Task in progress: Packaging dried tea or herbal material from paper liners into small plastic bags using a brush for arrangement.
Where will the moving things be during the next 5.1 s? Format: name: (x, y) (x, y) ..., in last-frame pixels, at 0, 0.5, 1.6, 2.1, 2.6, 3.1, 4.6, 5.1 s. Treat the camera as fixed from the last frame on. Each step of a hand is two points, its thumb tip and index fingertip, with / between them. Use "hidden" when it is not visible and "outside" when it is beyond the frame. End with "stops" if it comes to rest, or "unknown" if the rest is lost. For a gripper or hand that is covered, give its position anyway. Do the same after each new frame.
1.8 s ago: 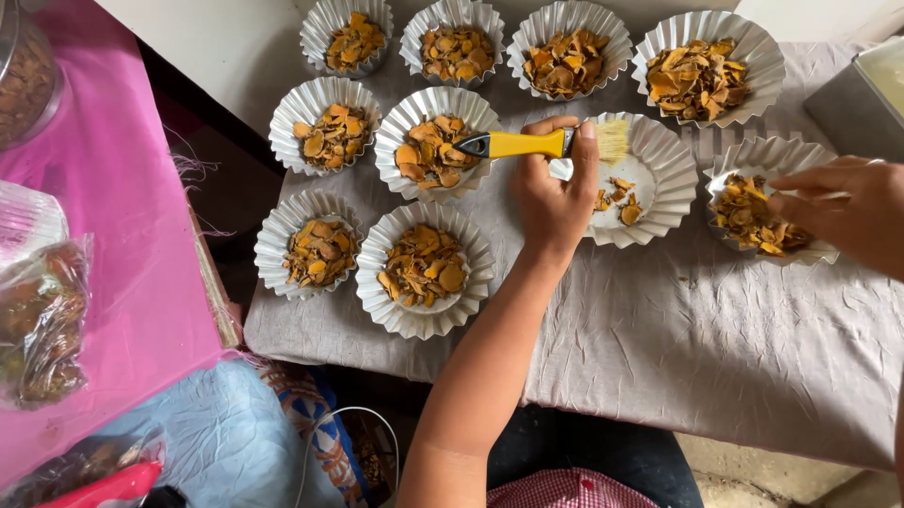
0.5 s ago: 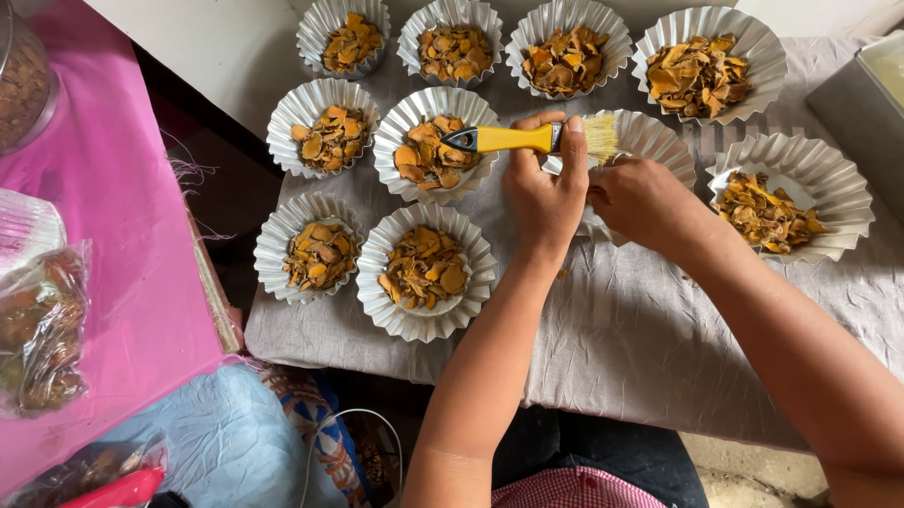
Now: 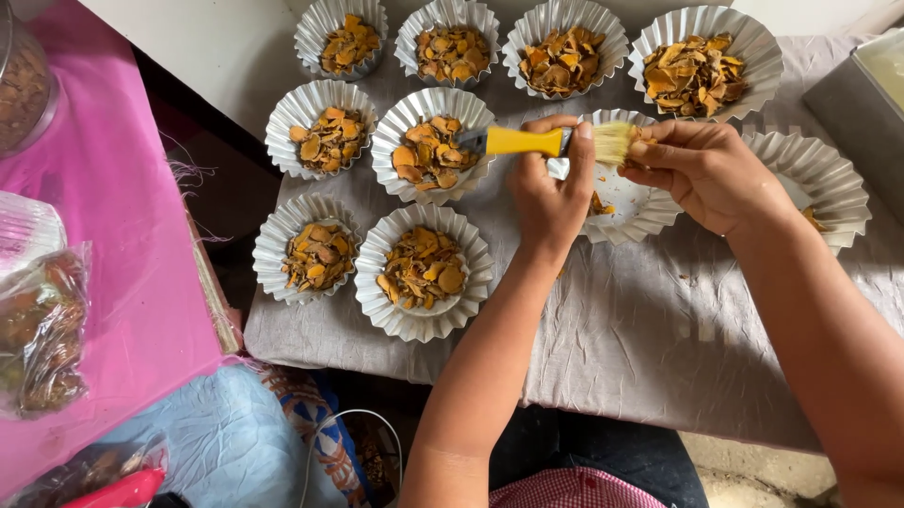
yellow-handled brush: (540, 141) (534, 141) (524, 137) (520, 137) (529, 137) (527, 134) stops
left hand: (582, 131)/(575, 128) (576, 127)/(568, 122) (568, 122)/(552, 110) (564, 123)/(548, 112) (572, 129)/(566, 128) (569, 123)/(561, 118) (563, 122)/(550, 114) (565, 121)/(551, 114)
right hand: (639, 153)/(636, 145) (801, 184)/(785, 172) (577, 209)/(588, 196) (576, 199)/(590, 197) (635, 137)/(635, 129) (753, 184)/(758, 170) (585, 205)/(585, 202) (587, 211)/(589, 205)

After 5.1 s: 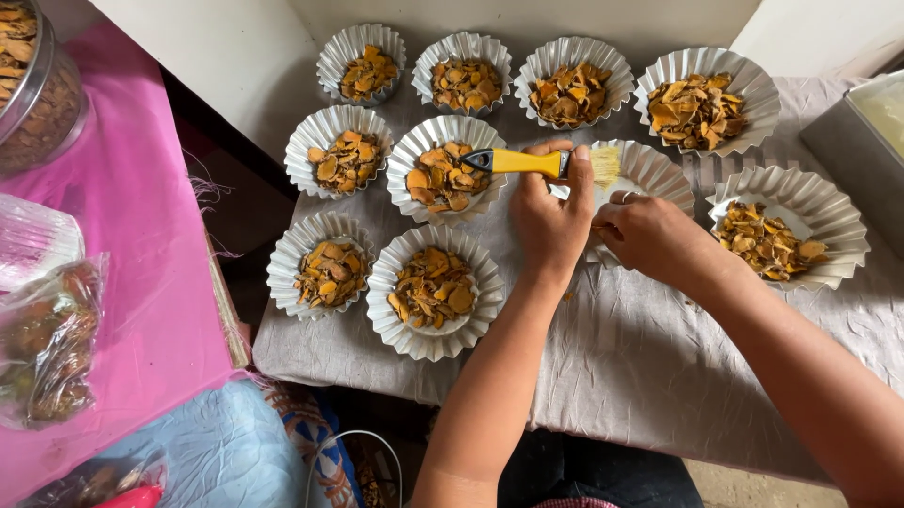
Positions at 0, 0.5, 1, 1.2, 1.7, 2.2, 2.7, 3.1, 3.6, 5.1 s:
yellow-handled brush: (540, 162) (555, 172) (558, 173) (559, 170) (553, 168) (556, 165) (556, 174) (546, 167) stops
left hand: (581, 153)/(567, 146) (591, 162)/(587, 156) (596, 160)/(588, 153) (597, 158)/(588, 153) (591, 158)/(583, 153) (599, 157)/(585, 148) (598, 161)/(590, 156) (587, 159)/(578, 155) (580, 155)/(572, 153) (586, 157)/(582, 154)
right hand: (597, 238)/(599, 232) (656, 188)/(654, 174) (791, 205)/(784, 194) (794, 198)/(793, 194) (617, 258)/(598, 212) (603, 243)/(610, 238) (630, 192)/(619, 189) (758, 189)/(747, 176) (659, 193)/(635, 187) (707, 163)/(702, 154)

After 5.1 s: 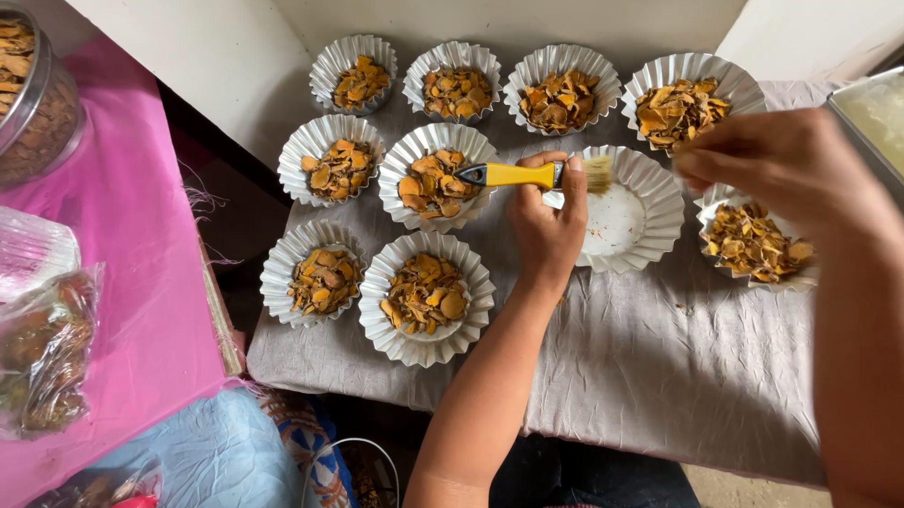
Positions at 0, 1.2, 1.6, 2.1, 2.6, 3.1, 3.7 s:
yellow-handled brush: (533, 175) (534, 173) (531, 170) (527, 169) (538, 171) (540, 170) (555, 178)
left hand: (572, 164)/(567, 161) (573, 162)/(565, 159) (572, 159)/(564, 154) (569, 154)/(556, 147) (583, 159)/(567, 151) (583, 159)/(570, 151) (600, 169)/(596, 164)
right hand: (691, 168)/(686, 159) (721, 322)/(720, 325) (672, 310)/(661, 293) (555, 303)/(569, 299) (617, 294)/(623, 292) (608, 292)/(619, 292) (643, 179)/(625, 170)

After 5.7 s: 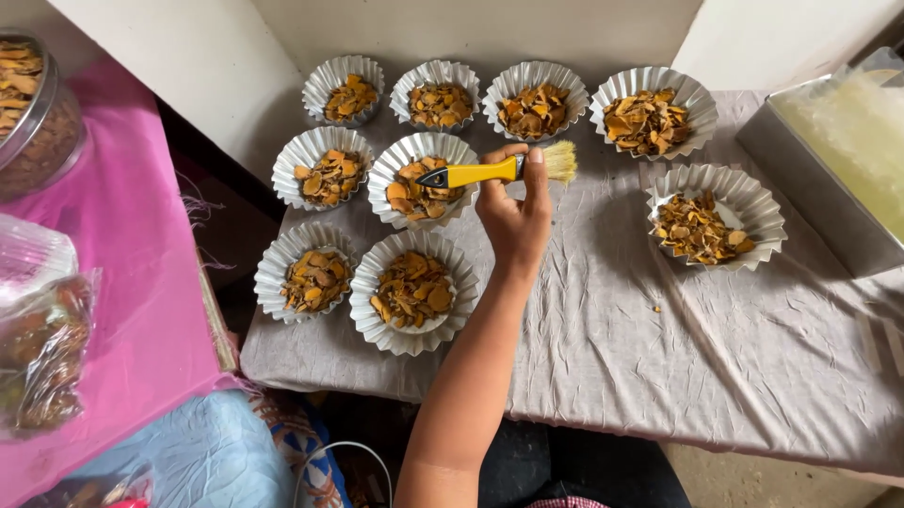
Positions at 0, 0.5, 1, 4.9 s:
yellow-handled brush: (496, 171) (557, 185) (403, 245) (407, 251)
fluted metal tin of dried slices: (715, 217) (715, 217) (710, 221) (577, 203)
left hand: (542, 157)/(530, 151) (584, 167)/(573, 138) (379, 239)/(417, 204) (641, 240)/(617, 192)

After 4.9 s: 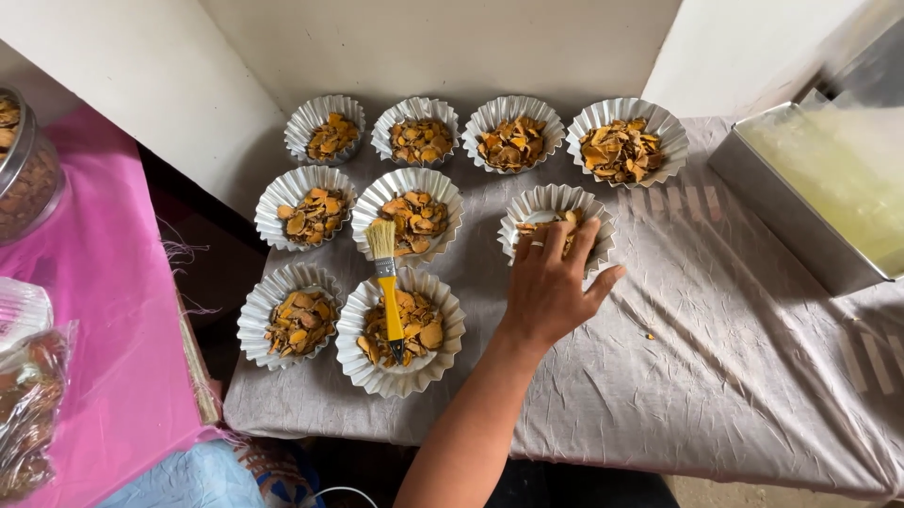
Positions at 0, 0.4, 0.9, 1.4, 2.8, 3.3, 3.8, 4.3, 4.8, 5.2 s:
small clear plastic bag: hidden (712, 246) (713, 235) (648, 245) (638, 233) (641, 228) (645, 229) (640, 232) (641, 232) (656, 221)
left hand: (622, 268)/(595, 221) (676, 256)/(690, 211) (679, 295)/(661, 208) (628, 248)/(652, 244) (580, 264)/(567, 212) (580, 250)/(587, 219) (578, 233)/(576, 222) (605, 235)/(603, 215) (608, 237)/(640, 211) (558, 254)/(576, 220)
right hand: (866, 219)/(868, 242) (764, 244)/(761, 212) (653, 301)/(777, 177) (618, 287)/(648, 193) (615, 270)/(633, 191) (616, 266)/(634, 190) (616, 267)/(640, 186) (608, 273)/(633, 187) (614, 266)/(638, 184) (630, 259)/(667, 177)

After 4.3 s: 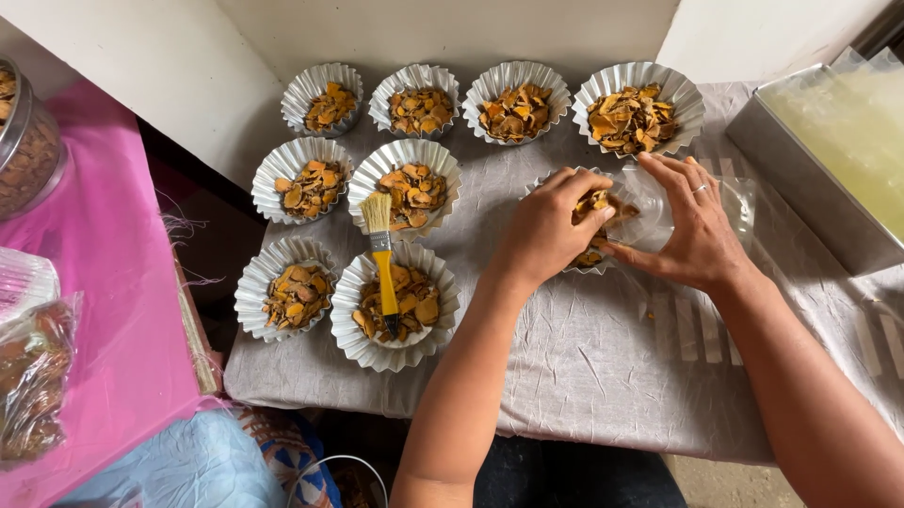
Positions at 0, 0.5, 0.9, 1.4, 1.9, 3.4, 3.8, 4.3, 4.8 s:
small clear plastic bag: (647, 207) (648, 207) (664, 195) (650, 202) (645, 202) (640, 203) (652, 201) (714, 178) (659, 195)
left hand: (609, 211)/(608, 189) (612, 212)/(646, 184) (561, 230)/(581, 195) (593, 247)/(596, 201) (591, 212)/(588, 203) (608, 199)/(634, 173) (641, 213)/(633, 191) (606, 190)/(605, 168) (597, 246)/(595, 179)
right hand: (612, 250)/(640, 159) (618, 243)/(646, 156) (635, 235)/(677, 148) (622, 246)/(655, 155) (617, 247)/(648, 157) (606, 252)/(645, 147) (616, 244)/(662, 146) (672, 215)/(732, 123) (633, 238)/(673, 145)

